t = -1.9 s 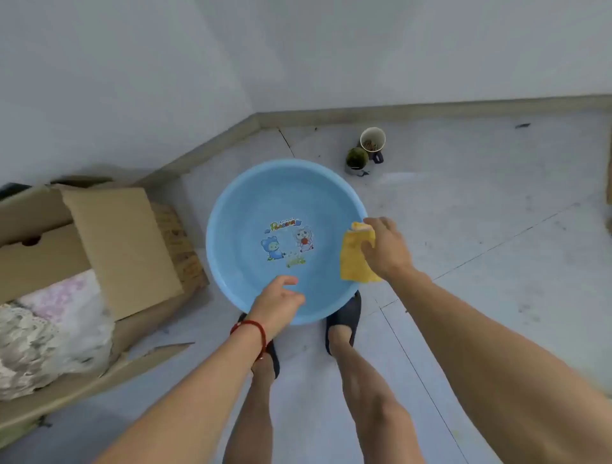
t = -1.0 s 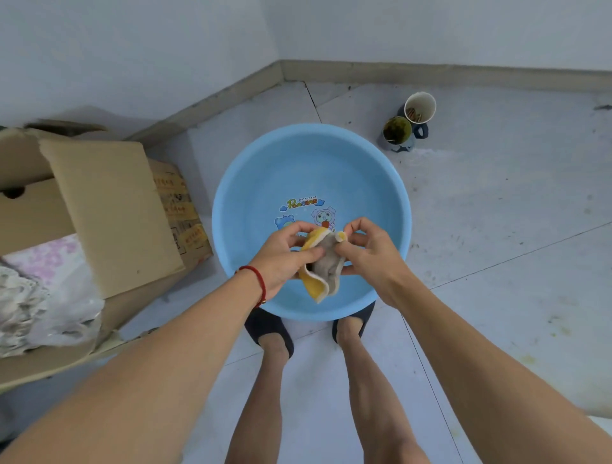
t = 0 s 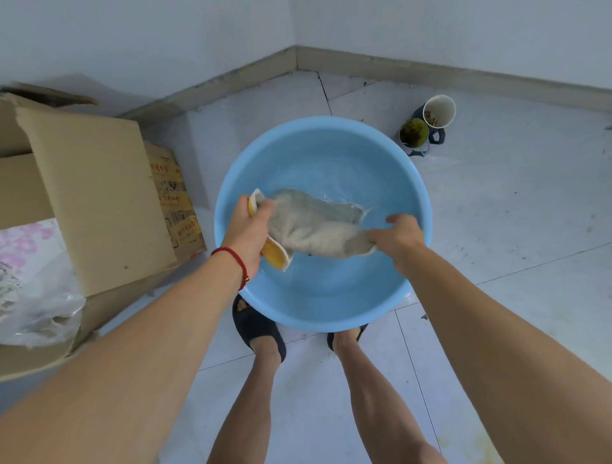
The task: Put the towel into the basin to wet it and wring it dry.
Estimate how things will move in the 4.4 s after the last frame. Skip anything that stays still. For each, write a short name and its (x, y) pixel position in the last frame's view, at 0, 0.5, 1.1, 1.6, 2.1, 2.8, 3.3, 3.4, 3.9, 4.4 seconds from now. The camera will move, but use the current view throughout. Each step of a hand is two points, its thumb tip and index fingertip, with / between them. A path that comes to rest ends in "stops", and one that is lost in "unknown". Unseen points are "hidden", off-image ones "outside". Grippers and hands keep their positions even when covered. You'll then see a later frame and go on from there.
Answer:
yellow and grey towel: (311, 228) (310, 227) (308, 231) (314, 219) (320, 232) (287, 228) (333, 219) (343, 225) (331, 240) (310, 249)
left hand: (273, 198)/(272, 201) (300, 229)/(285, 203) (298, 211)/(302, 222) (297, 203)/(303, 211) (321, 235)/(306, 228) (250, 231)/(250, 221) (344, 271)/(345, 216) (340, 253)/(347, 220) (299, 214)/(315, 211) (334, 268)/(319, 264)
right hand: (371, 230)/(384, 217) (324, 240)/(332, 211) (305, 211)/(316, 218) (316, 201)/(316, 210) (342, 209)/(349, 214) (330, 244)/(330, 223) (355, 253)/(330, 199) (386, 220)/(355, 206) (309, 279)/(316, 262) (341, 236)/(341, 221)

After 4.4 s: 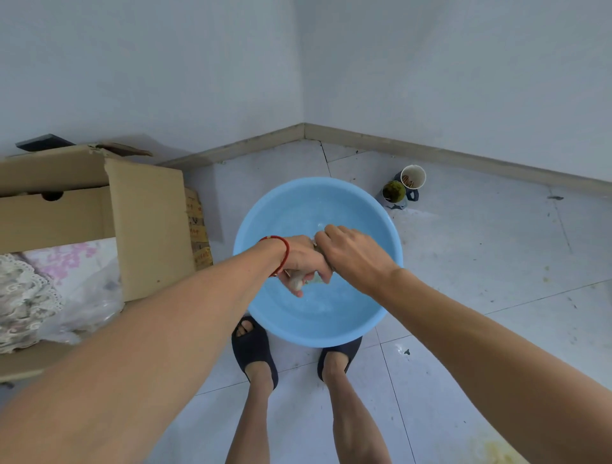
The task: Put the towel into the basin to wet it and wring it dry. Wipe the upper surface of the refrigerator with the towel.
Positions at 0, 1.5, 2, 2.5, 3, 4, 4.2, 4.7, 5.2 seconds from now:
yellow and grey towel: (308, 268) (325, 278) (320, 269) (320, 265) (314, 268) hidden hidden hidden hidden
left hand: (325, 281)/(314, 278) (312, 248)/(321, 245) (304, 267)/(308, 265) (303, 306)/(304, 296) (301, 376)/(289, 332) unknown
right hand: (331, 261)/(331, 249) (306, 257)/(282, 277) (317, 273)/(319, 257) (348, 268)/(337, 252) (350, 285)/(362, 207) unknown

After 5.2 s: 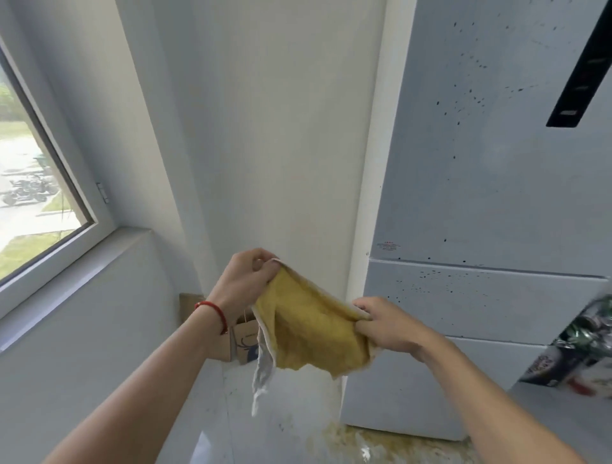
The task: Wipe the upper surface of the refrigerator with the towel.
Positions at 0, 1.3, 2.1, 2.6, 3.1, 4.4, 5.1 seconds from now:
yellow and grey towel: (308, 325) (366, 330) (416, 355) (510, 294) (571, 77) outside outside
left hand: (278, 260)/(283, 264) (299, 308)/(308, 297) (414, 306)/(418, 327) (523, 293)/(528, 276) (433, 59)/(454, 37) outside outside
right hand: (365, 325)/(361, 331) (428, 336)/(422, 320) (441, 319)/(429, 325) (516, 264)/(485, 268) outside/(609, 38) outside outside

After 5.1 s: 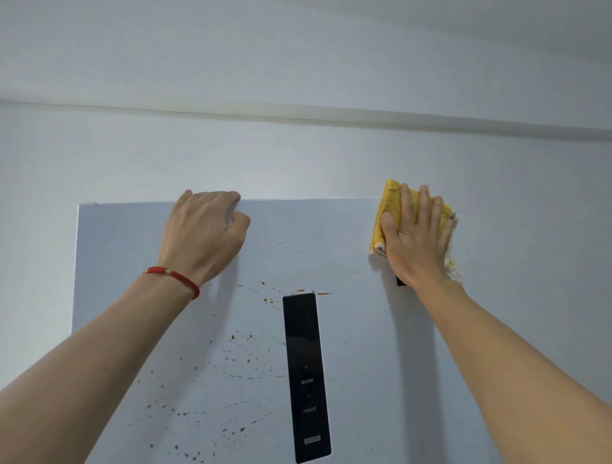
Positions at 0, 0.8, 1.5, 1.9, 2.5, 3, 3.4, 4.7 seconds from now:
yellow and grey towel: (409, 220) (134, 279) (421, 273) (296, 313) (273, 341) (149, 400) (352, 362) (332, 365)
left hand: (232, 214)/(232, 212) (34, 293)/(50, 264) (95, 354)/(65, 305) (29, 412)/(54, 362) (66, 432)/(70, 388) (31, 445)/(43, 394) outside/(43, 401) outside/(252, 406)
right hand: (390, 214)/(408, 187) (83, 307)/(88, 253) (401, 269)/(427, 243) (262, 316)/(292, 273) (236, 352)/(259, 297) (112, 443)/(105, 378) (319, 350)/(360, 316) (294, 374)/(311, 323)

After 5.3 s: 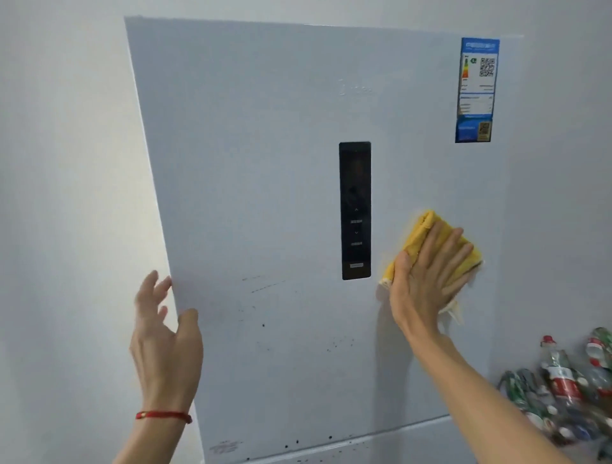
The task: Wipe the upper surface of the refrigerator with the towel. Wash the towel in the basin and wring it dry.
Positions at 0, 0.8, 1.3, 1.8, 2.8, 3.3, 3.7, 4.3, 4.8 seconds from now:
yellow and grey towel: (430, 258) (392, 242) (417, 260) (265, 276) (310, 269) hidden hidden hidden hidden
left hand: (185, 312)/(155, 272) (188, 307)/(169, 276) (190, 324)/(168, 281) (185, 328)/(177, 301) (278, 361)/(269, 318) unknown
right hand: (407, 250)/(443, 227) (364, 255)/(376, 213) (394, 249)/(432, 231) (249, 299)/(237, 265) (297, 283)/(281, 256) unknown

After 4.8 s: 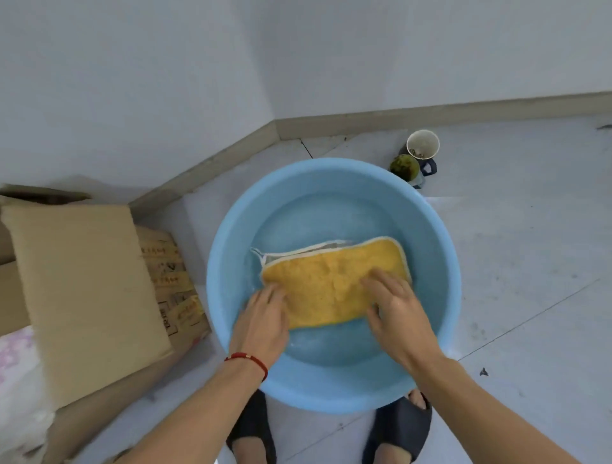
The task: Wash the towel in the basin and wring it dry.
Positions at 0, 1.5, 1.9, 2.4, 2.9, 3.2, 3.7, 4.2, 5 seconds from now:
yellow and grey towel: (332, 282) (323, 291) (325, 286) (318, 282) (325, 289) (323, 278) (319, 284) (327, 286) (325, 285)
left hand: (277, 313)/(286, 296) (289, 268)/(296, 274) (315, 261)/(323, 278) (305, 261)/(321, 270) (287, 269)/(294, 266) (317, 266)/(326, 275) (295, 264)/(301, 269) (311, 271)/(308, 282) (298, 271)/(302, 274)
right hand: (375, 309)/(362, 283) (343, 269)/(349, 256) (326, 248)/(336, 266) (320, 260)/(318, 252) (341, 266)/(350, 248) (321, 252)/(318, 269) (333, 264)/(339, 261) (348, 247)/(360, 249) (352, 253)/(360, 243)

